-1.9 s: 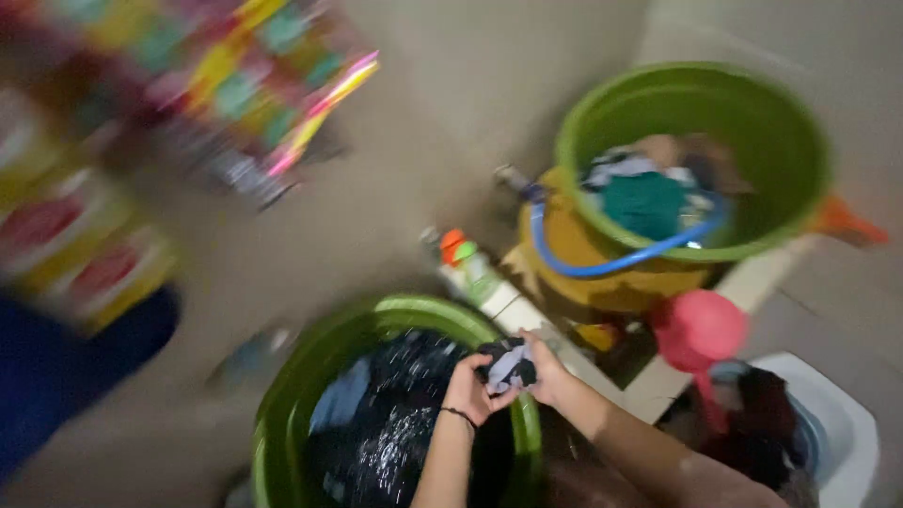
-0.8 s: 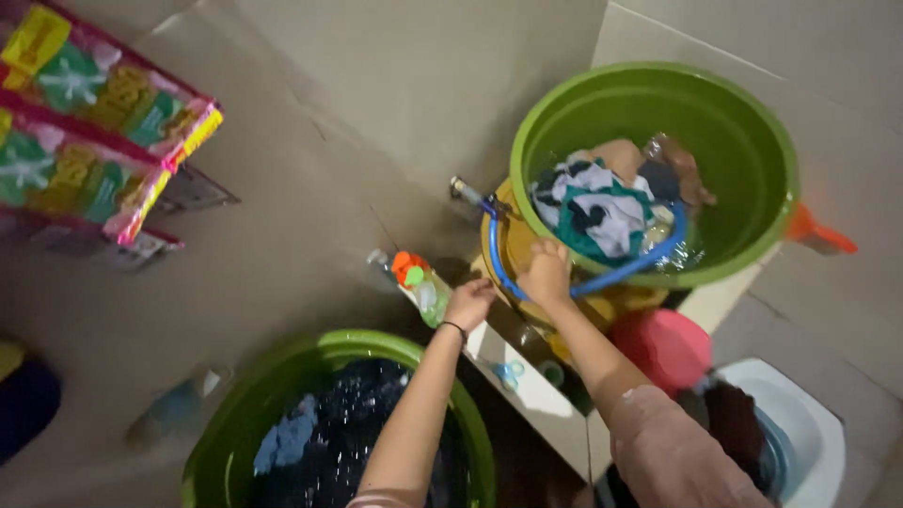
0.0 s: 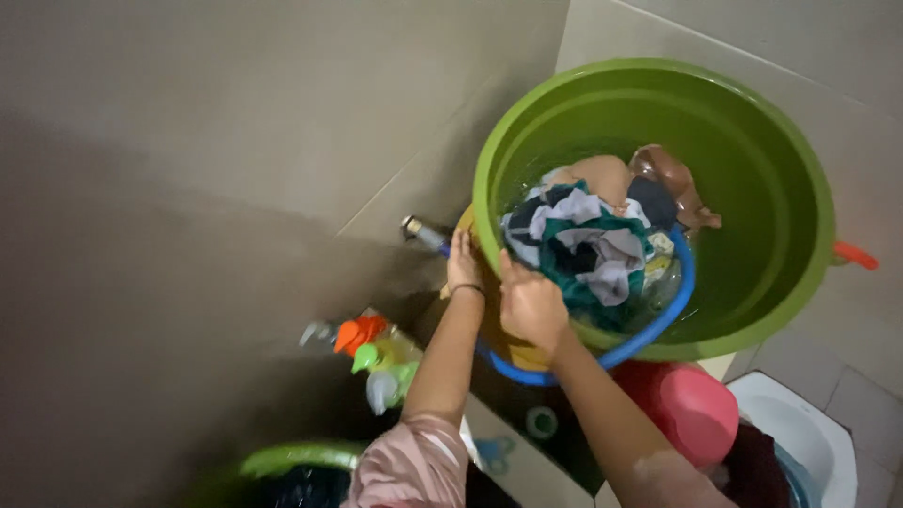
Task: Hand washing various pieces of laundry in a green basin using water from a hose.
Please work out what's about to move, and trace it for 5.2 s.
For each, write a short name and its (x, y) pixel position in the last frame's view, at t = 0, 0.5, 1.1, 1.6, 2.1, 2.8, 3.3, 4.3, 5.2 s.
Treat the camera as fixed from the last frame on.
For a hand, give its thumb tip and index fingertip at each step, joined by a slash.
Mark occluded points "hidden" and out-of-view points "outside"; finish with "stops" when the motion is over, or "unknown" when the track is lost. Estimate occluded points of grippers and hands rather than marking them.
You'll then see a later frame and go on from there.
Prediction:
small gray-blue cloth: outside outside outside outside outside outside outside outside (565, 210)
left hand: (467, 273)/(474, 240) (299, 484)/(273, 456) outside outside outside outside outside outside (534, 255)/(509, 233)
right hand: (506, 288)/(504, 250) (377, 394)/(380, 384) outside outside outside outside outside outside (610, 213)/(574, 220)

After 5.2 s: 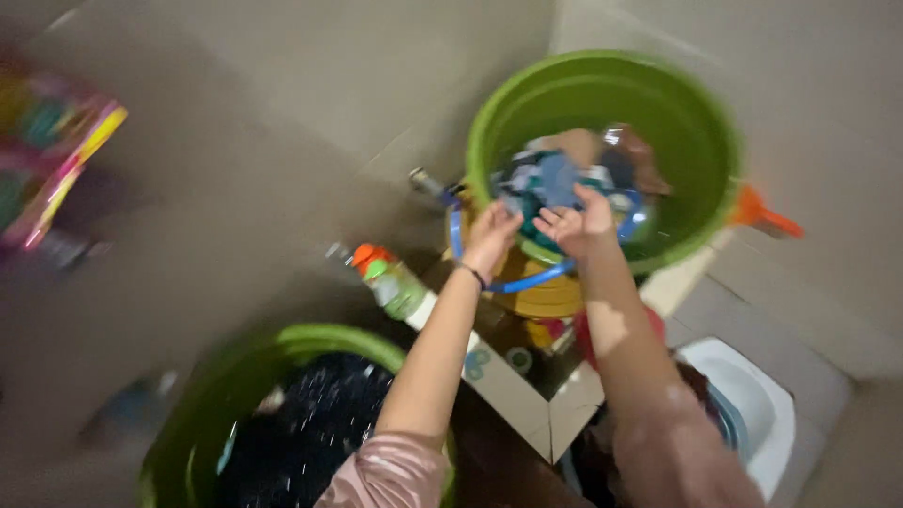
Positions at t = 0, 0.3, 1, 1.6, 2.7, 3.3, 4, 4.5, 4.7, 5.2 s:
black garment: hidden hidden outside outside outside (340, 473) (344, 461) outside outside (305, 475)
left hand: (515, 212)/(500, 198) (358, 368)/(361, 358) outside outside outside (314, 501)/(321, 479) (328, 507)/(321, 476) outside outside (260, 506)/(266, 488)
right hand: (578, 185)/(553, 192) (384, 341)/(380, 342) (293, 480)/(277, 455) outside outside/(142, 504) (380, 473)/(337, 440) (375, 425)/(343, 419) (132, 468)/(106, 490) (3, 471)/outside (321, 427)/(309, 422)

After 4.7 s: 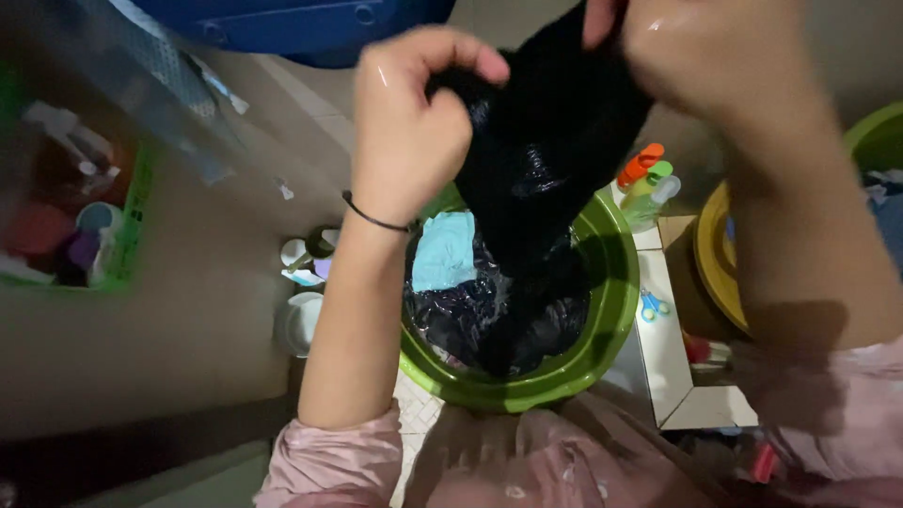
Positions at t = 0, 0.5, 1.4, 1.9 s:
black garment: (543, 148) (512, 272) (514, 295) (499, 215)
left hand: (437, 98)/(489, 66) (467, 264)/(474, 256) (490, 298)/(492, 280) (463, 159)/(454, 121)
right hand: (649, 29)/(604, 44) (552, 249)/(539, 238) (543, 288)/(531, 282) (488, 180)/(486, 170)

